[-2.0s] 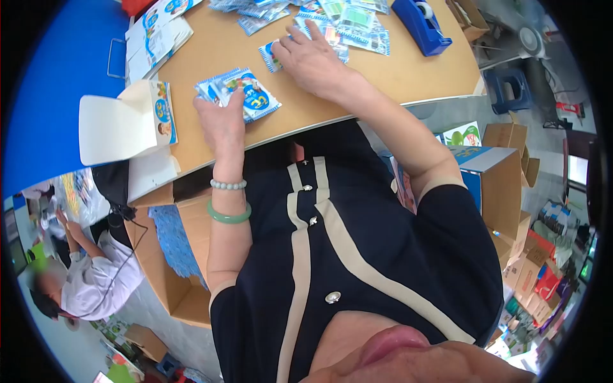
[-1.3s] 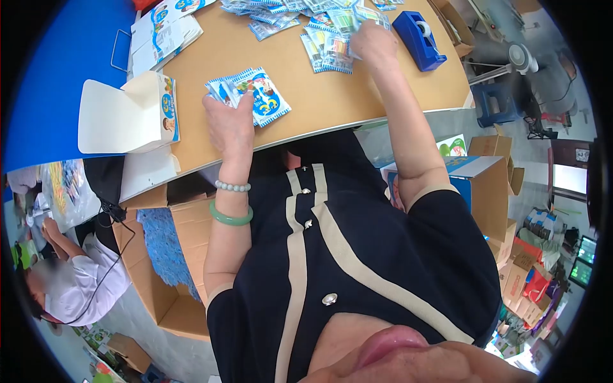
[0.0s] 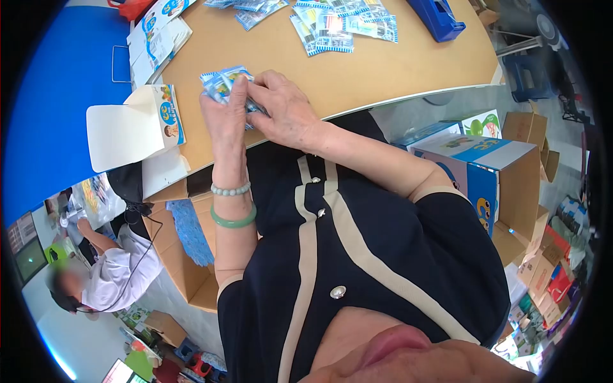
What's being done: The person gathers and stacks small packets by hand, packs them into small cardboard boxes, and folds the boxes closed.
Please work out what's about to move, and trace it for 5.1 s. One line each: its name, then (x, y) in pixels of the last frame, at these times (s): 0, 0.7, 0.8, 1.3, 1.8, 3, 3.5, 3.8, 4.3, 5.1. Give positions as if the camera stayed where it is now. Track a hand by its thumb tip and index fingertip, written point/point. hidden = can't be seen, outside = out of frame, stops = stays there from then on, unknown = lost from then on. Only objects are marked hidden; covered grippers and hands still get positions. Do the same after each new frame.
stack of blue and white packets: (230, 91) (244, 92) (244, 92) (244, 92) (244, 92) (241, 99) (237, 97) (249, 97) (247, 98) (240, 87)
small blue and white packet: (374, 27) (367, 31) (366, 32) (362, 35) (381, 40) hidden hidden hidden hidden hidden
left hand: (245, 80)/(229, 82) (246, 85)/(221, 83) (246, 86)/(220, 84) (247, 87)/(221, 86) (247, 86)/(222, 86) (219, 91)/(226, 92) (212, 81)/(210, 76) (211, 81)/(214, 84) (210, 89)/(198, 100) (228, 84)/(220, 86)
right hand: (255, 114)/(249, 88) (374, 29)/(366, 9) (378, 37)/(372, 20) (357, 20)/(373, 13) (375, 43)/(374, 28) (272, 117)/(257, 79) (265, 116)/(249, 77) (264, 112)/(256, 71) (266, 111)/(253, 78) (236, 83)/(242, 72)

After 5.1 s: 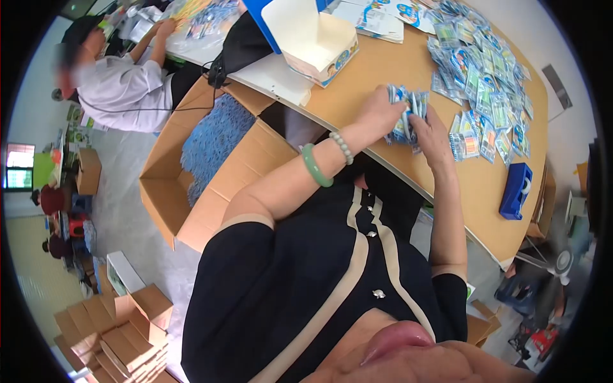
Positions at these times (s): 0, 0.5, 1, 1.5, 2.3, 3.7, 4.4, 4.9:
small white and blue cardboard box: (316, 43) (316, 43) (340, 63) (368, 82) (363, 82) (372, 71) (373, 78) (376, 73)
stack of blue and white packets: (406, 115) (316, 20) (340, 52) (371, 81) (364, 85) (377, 77) (383, 91) (380, 79)
left hand: (404, 105)/(392, 97) (318, 15)/(311, 22) (343, 51)/(343, 51) (367, 75)/(359, 68) (353, 59)/(350, 59) (370, 77)/(373, 64) (381, 81)/(390, 80) (394, 100)/(396, 99)
right hand: (412, 113)/(415, 109) (315, 17)/(311, 16) (343, 62)/(351, 59) (377, 86)/(393, 80) (386, 83)/(390, 82) (411, 70)/(411, 69) (397, 87)/(404, 78) (452, 133)/(452, 128)

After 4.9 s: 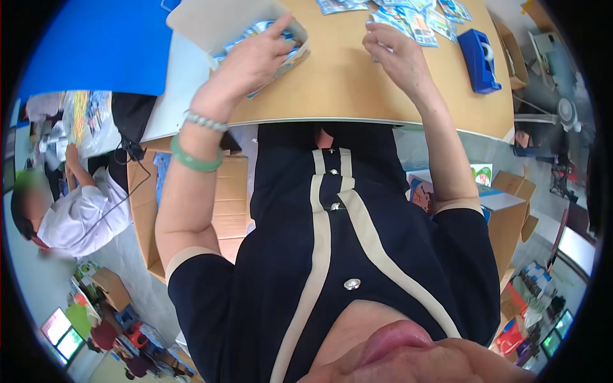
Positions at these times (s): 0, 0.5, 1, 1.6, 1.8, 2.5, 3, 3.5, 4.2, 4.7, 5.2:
small white and blue cardboard box: (249, 43) (247, 38) (210, 37) (208, 43) stops
stack of blue and white packets: (257, 46) (261, 45) (224, 47) (215, 51) stops
stack of blue and white packets: hidden hidden hidden (356, 25) (371, 9) (334, 54) (328, 55) (314, 64) (300, 68) (299, 68) (309, 63)
small blue and white packet: hidden (424, 30) (424, 30) (424, 30) (424, 30) (424, 30) (424, 30) (424, 30) (430, 26) (398, 32) (398, 32)
left hand: (285, 56)/(287, 52) (292, 63)/(296, 40) (237, 61)/(233, 43) (319, 63)/(318, 62) (316, 63)/(315, 64) (324, 45)/(331, 40) (323, 45)/(327, 36) (312, 50)/(313, 41) (294, 57)/(299, 51) (294, 57)/(298, 51) (306, 51)/(305, 47)
right hand: (371, 46)/(368, 40) (411, 72)/(410, 63) (369, 61)/(370, 48) (353, 43)/(365, 22) (377, 36)/(387, 17) (356, 62)/(362, 52) (344, 52)/(347, 54) (351, 46)/(356, 40) (428, 25)/(428, 23) (424, 43)/(427, 33) (369, 43)/(375, 25)

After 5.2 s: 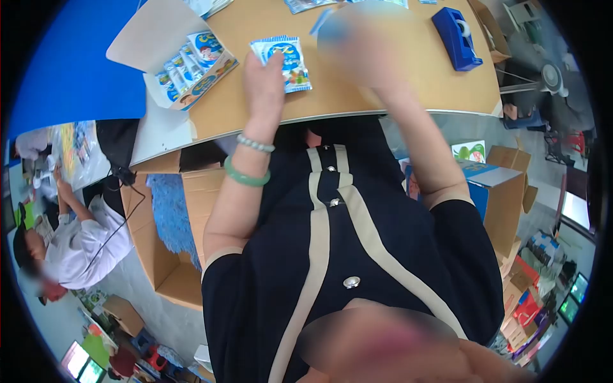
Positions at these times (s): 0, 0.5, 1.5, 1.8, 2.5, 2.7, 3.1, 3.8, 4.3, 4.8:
small blue and white packet: hidden hidden hidden hidden hidden hidden outside outside (319, 24) hidden
left hand: (278, 53)/(276, 49) (291, 50)/(274, 51) (286, 55)/(264, 56) (287, 52)/(266, 53) (278, 56)/(262, 58) (277, 54)/(261, 57) (291, 53)/(266, 55) (291, 54)/(263, 55) (292, 54)/(261, 59) (300, 53)/(266, 51)
right hand: (339, 35)/(343, 17) (294, 80)/(294, 62) outside (357, 4)/outside (298, 52)/(312, 40) (308, 54)/(314, 42) (318, 56)/(314, 43) outside (318, 40)/(325, 22) (319, 59)/(320, 47)

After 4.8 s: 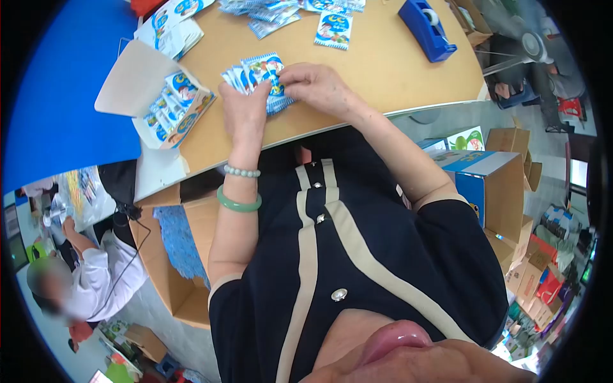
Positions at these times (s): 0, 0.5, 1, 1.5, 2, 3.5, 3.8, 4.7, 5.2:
small blue and white packet: (333, 30) (330, 18) hidden hidden hidden hidden hidden hidden hidden
small blue and white packet: hidden hidden hidden hidden hidden (325, 1) (313, 4) hidden hidden
right hand: (285, 82)/(286, 69) (329, 17)/(340, 12) outside (268, 82)/(276, 72) (355, 3)/(361, 4) (287, 89)/(281, 74) (322, 6)/outside outside outside

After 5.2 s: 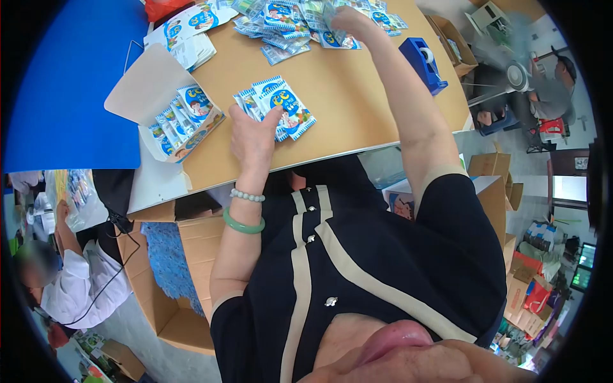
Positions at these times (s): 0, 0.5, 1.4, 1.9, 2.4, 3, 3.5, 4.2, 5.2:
small white and blue cardboard box: (172, 109) (172, 109) (172, 109) (172, 109) (172, 109) (172, 109) (172, 109) (175, 122) (178, 112)
stack of blue and white packets: (275, 109) (275, 109) (277, 108) (270, 113) (284, 102) (190, 100) (168, 99) (171, 120) (179, 110)
small blue and white packet: (335, 19) (340, 28) (306, 87) hidden hidden hidden hidden hidden hidden
left hand: (279, 109)/(245, 111) (278, 109)/(245, 109) (282, 107)/(248, 111) (266, 102)/(265, 106) (279, 91)/(266, 97) (190, 98)/(170, 109) (164, 109)/(147, 106) (163, 134)/(156, 130) (175, 102)/(180, 98)
right hand: (329, 28)/(328, 19) (343, 26)/(347, 22) (315, 94)/(316, 83) (285, 116)/(293, 99) (295, 108)/(303, 103) (212, 106)/(207, 87) (190, 116)/(190, 107) (194, 119)/(190, 97) (187, 99)/(196, 90)

